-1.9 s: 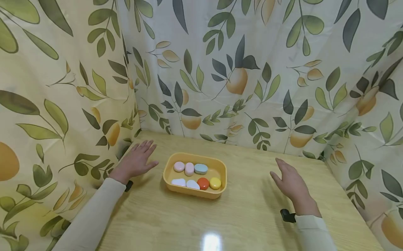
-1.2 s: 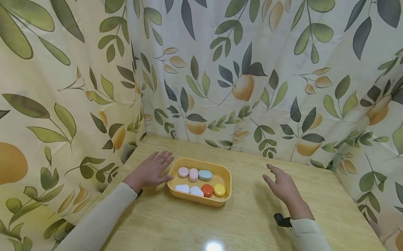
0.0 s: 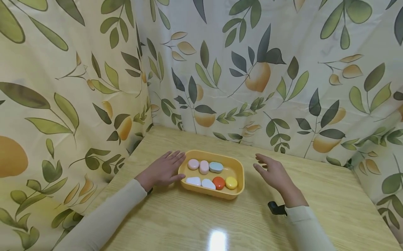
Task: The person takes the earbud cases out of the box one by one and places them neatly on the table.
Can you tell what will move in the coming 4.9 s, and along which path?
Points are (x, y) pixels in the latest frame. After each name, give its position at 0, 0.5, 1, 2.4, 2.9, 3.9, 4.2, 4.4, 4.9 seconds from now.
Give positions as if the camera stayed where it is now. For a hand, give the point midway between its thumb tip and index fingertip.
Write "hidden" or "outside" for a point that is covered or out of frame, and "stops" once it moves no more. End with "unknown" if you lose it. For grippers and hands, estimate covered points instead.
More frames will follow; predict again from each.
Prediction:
right hand: (261, 159) (247, 160) (239, 162) (222, 163) (219, 167) (218, 171) (218, 170) (219, 170) (222, 166)

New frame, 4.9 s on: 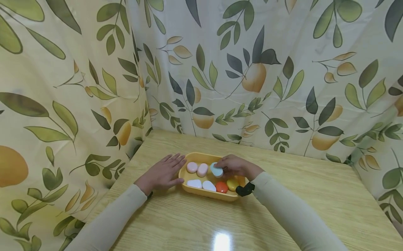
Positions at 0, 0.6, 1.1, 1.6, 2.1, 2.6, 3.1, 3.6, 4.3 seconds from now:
light blue oval earbud case: (217, 169) (219, 166) (227, 164) (232, 164) (238, 164) (244, 165) (250, 168) (254, 173) (260, 177)
right hand: (222, 168) (225, 163) (233, 161) (239, 162) (244, 162) (251, 163) (256, 165) (260, 170) (266, 174)

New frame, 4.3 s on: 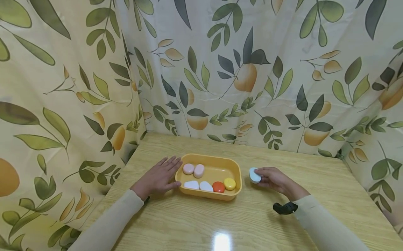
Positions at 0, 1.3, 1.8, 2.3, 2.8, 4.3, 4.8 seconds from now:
right hand: (261, 172) (265, 173) (265, 174) (265, 175) (265, 176) (264, 167) (253, 159)

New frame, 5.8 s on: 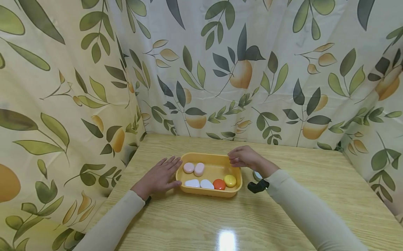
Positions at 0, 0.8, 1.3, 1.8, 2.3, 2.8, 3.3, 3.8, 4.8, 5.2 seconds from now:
right hand: (236, 155) (223, 161) (219, 164) (215, 163) (210, 165) (206, 169) (204, 172) (206, 170) stops

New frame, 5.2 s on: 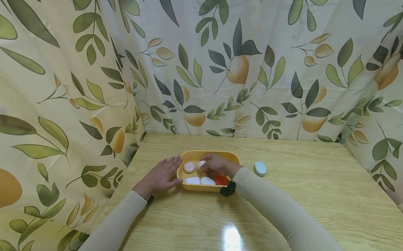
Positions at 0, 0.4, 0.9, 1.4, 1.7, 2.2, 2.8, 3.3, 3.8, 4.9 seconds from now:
pink oval earbud case: (202, 165) (202, 169) (204, 164) (212, 160) (214, 159) (219, 158) (227, 157) (232, 154) (238, 155) (253, 159)
right hand: (207, 166) (210, 165) (212, 162) (219, 155) (221, 155) (227, 153) (233, 152) (240, 151) (246, 151) (261, 156)

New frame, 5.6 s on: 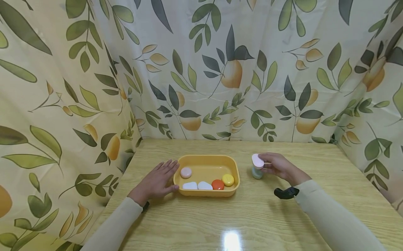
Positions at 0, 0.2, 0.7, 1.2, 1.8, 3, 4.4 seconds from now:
pink oval earbud case: (258, 161) (260, 162) (264, 163) (266, 164) (268, 165) (267, 170) (267, 172)
right hand: (264, 157) (267, 158) (270, 158) (272, 158) (273, 160) (273, 165) (275, 167)

